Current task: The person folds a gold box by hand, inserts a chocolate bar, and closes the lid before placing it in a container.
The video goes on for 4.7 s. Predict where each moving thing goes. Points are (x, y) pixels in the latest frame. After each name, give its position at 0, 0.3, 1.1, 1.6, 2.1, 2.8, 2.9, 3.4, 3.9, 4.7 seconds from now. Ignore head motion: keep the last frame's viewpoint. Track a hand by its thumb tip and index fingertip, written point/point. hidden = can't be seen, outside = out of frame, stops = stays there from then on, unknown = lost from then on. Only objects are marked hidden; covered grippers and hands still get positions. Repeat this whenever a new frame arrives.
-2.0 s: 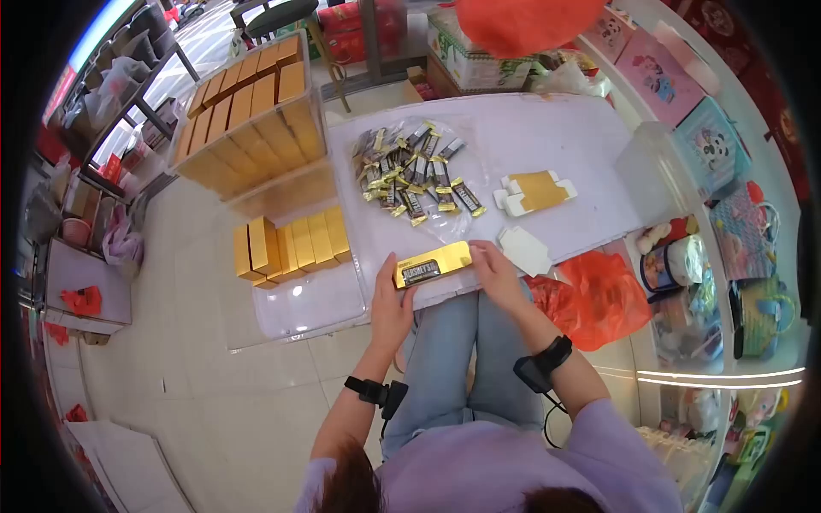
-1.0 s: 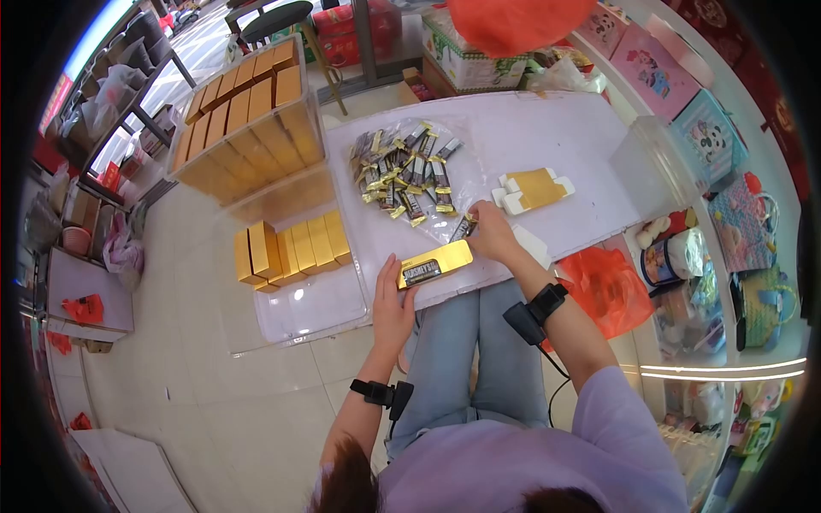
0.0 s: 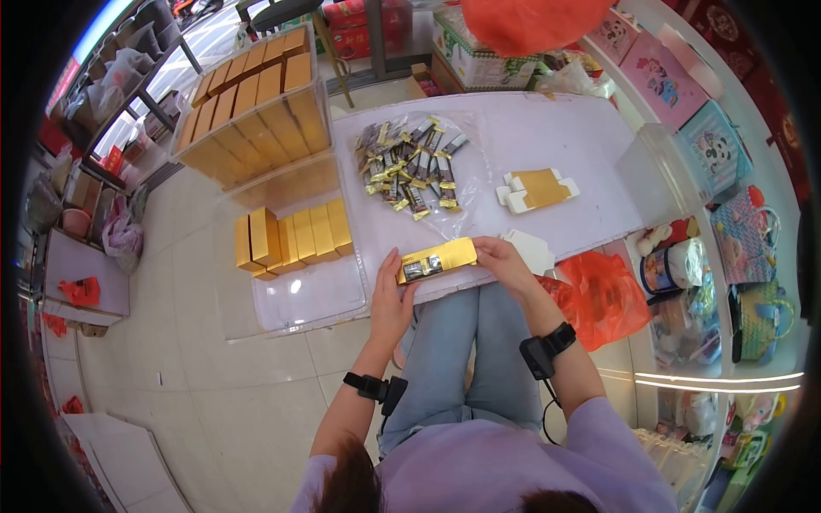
gold window box: (436, 260) (436, 260) (453, 275) (448, 278) (449, 281) (450, 282) (451, 281) (446, 281) (437, 268) (442, 260)
left hand: (416, 283)/(400, 256) (416, 283)/(400, 256) (441, 294)/(433, 263) (440, 271)/(436, 263) (437, 278)/(438, 266) (441, 293)/(443, 273) (441, 291)/(444, 273) (437, 298)/(441, 278) (441, 299)/(447, 282) (416, 298)/(413, 269)
right hand: (471, 253)/(464, 244) (458, 262)/(453, 248) (467, 292)/(461, 247) (448, 294)/(450, 264) (457, 270)/(451, 259) (459, 291)/(454, 264) (460, 289)/(455, 265) (458, 298)/(455, 272) (479, 273)/(478, 253) (463, 275)/(458, 250)

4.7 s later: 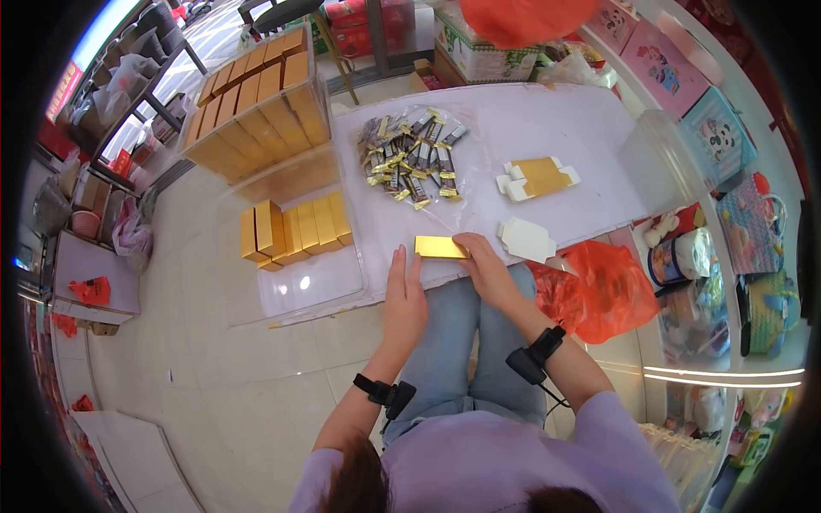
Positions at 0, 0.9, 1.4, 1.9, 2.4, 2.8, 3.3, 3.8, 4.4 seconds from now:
gold window box: (441, 248) (305, 244) (281, 225) stops
gold window box: (539, 177) (539, 177) (539, 177) (539, 177) (539, 177) (539, 177) (539, 177) (549, 184) (497, 273)
gold and white insert card: (527, 240) hidden hidden hidden hidden (528, 236) (555, 219) stops
stack of white cards: (527, 241) (527, 241) (527, 241) (527, 240) (527, 239) (526, 238) (554, 220) (558, 226) (558, 226)
left hand: (416, 285)/(412, 256) (258, 272)/(249, 241) (270, 274)/(256, 240) (274, 276)/(258, 239) (276, 282)/(262, 240) (321, 246)/(323, 219) (385, 284)/(396, 260) (402, 286)/(413, 265) (478, 289)/(478, 260)
right hand: (462, 262)/(457, 237) (303, 253)/(307, 237) (292, 238)/(289, 227) (287, 246)/(285, 219) (453, 240)/(444, 222) (530, 261)/(533, 235) (552, 229)/(555, 204) (550, 204)/(550, 201) (516, 293)/(507, 262)

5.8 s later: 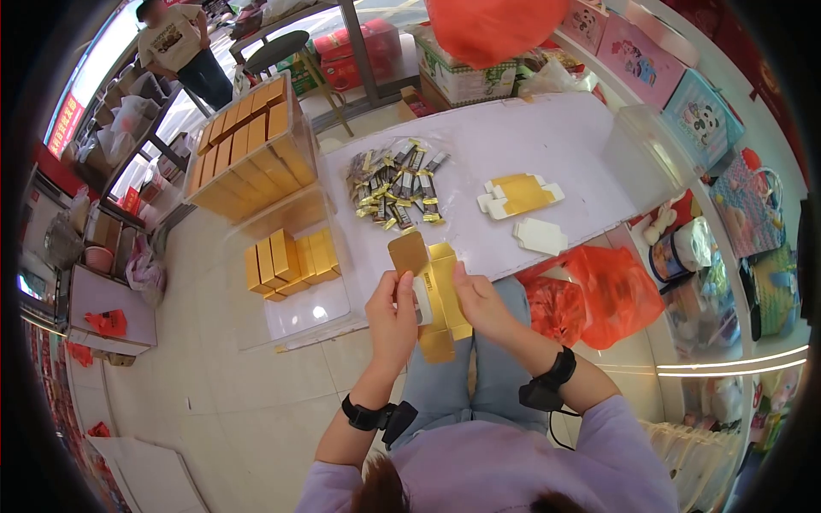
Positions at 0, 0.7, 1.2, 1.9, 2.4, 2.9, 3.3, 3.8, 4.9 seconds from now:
gold window box: (434, 295) (419, 275) (428, 296) (425, 329) (424, 329) (426, 322) (424, 325) (415, 322) (424, 275)
left hand: (407, 274)/(413, 286) (430, 294)/(403, 260) (421, 302)/(402, 257) (435, 335)/(418, 303) (433, 334)/(401, 295) (435, 329)/(401, 290) (433, 331)/(402, 291) (425, 324)/(398, 291) (409, 297)/(406, 282)
right hand: (452, 266)/(438, 298) (430, 273)/(422, 238) (426, 289)/(429, 252) (438, 268)/(434, 257) (429, 293)/(416, 284) (427, 292)/(415, 284) (425, 296)/(418, 293) (424, 308)/(407, 294) (449, 289)/(429, 264)

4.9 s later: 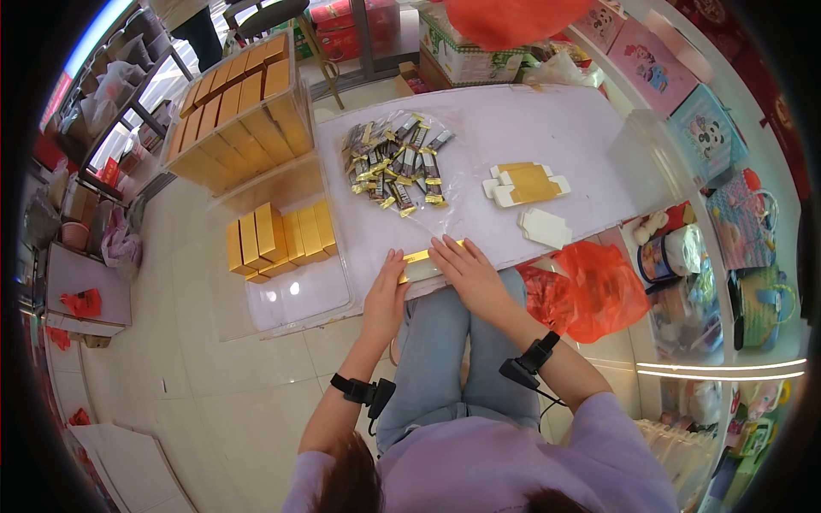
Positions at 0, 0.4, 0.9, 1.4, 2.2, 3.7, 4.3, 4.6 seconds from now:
gold window box: (427, 262) (415, 250) stops
gold and white insert card: (545, 228) (545, 228) (545, 230) (526, 276) (499, 289) (470, 297) (460, 296) (486, 254)
left hand: (408, 284)/(406, 268) (386, 283)/(388, 251) (427, 282)/(435, 257) (499, 290)/(500, 265) (473, 283)/(470, 266) (449, 303)/(445, 300) (439, 306)/(434, 275) (403, 278)/(402, 241)
right hand: (451, 277)/(433, 250) (475, 258)/(482, 219) (543, 255)/(546, 240) (536, 268)/(529, 261) (517, 280)/(521, 269) (472, 301)/(476, 291) (474, 306)/(470, 284) (489, 272)/(499, 251)

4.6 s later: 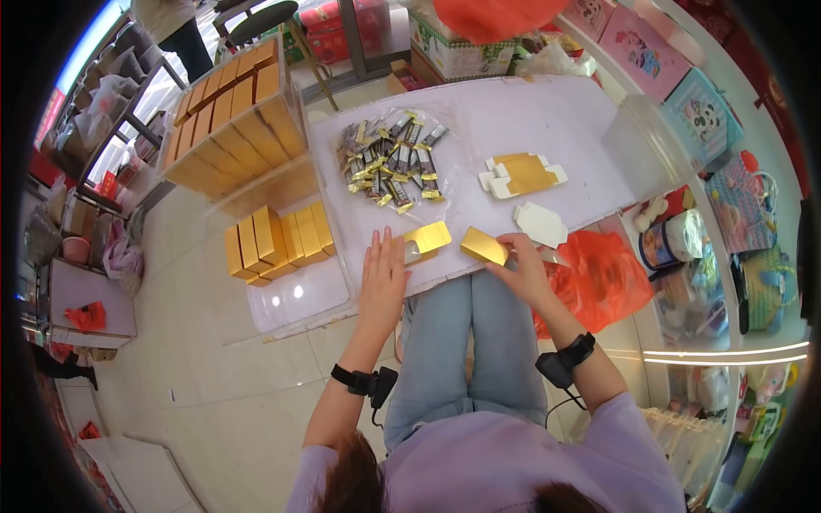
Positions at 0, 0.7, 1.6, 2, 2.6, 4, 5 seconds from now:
gold and white insert card: (485, 246) (461, 239) (423, 257) (419, 258) hidden hidden hidden
right hand: (489, 265)/(497, 243) (457, 254)/(454, 228) (456, 259)/(449, 235) (454, 248)/(450, 235) (459, 242)/(452, 227) (451, 262)/(441, 252) (424, 198)/(433, 179)

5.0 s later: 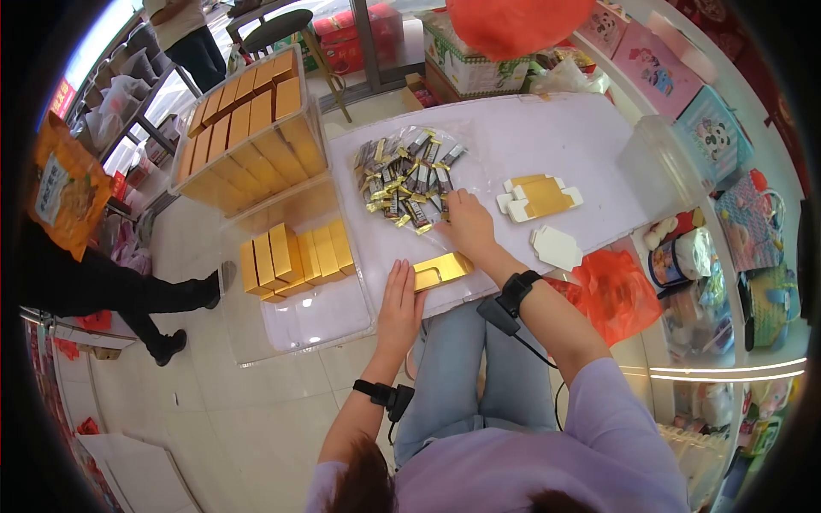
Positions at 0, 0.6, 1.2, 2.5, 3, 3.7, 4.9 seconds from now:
gold window box: (439, 271) (442, 269) (441, 269) (447, 274) (448, 275) (446, 276) (447, 295)
wrapped chocolate bar: (441, 203) (454, 220) (462, 229) (439, 280) (436, 281) (431, 284) hidden
right hand: (443, 220)/(452, 201) (469, 218)/(477, 207) (469, 239)/(477, 223) (484, 274)/(475, 254) (467, 275)/(463, 262) (476, 286)/(467, 258) (454, 287)/(450, 280)

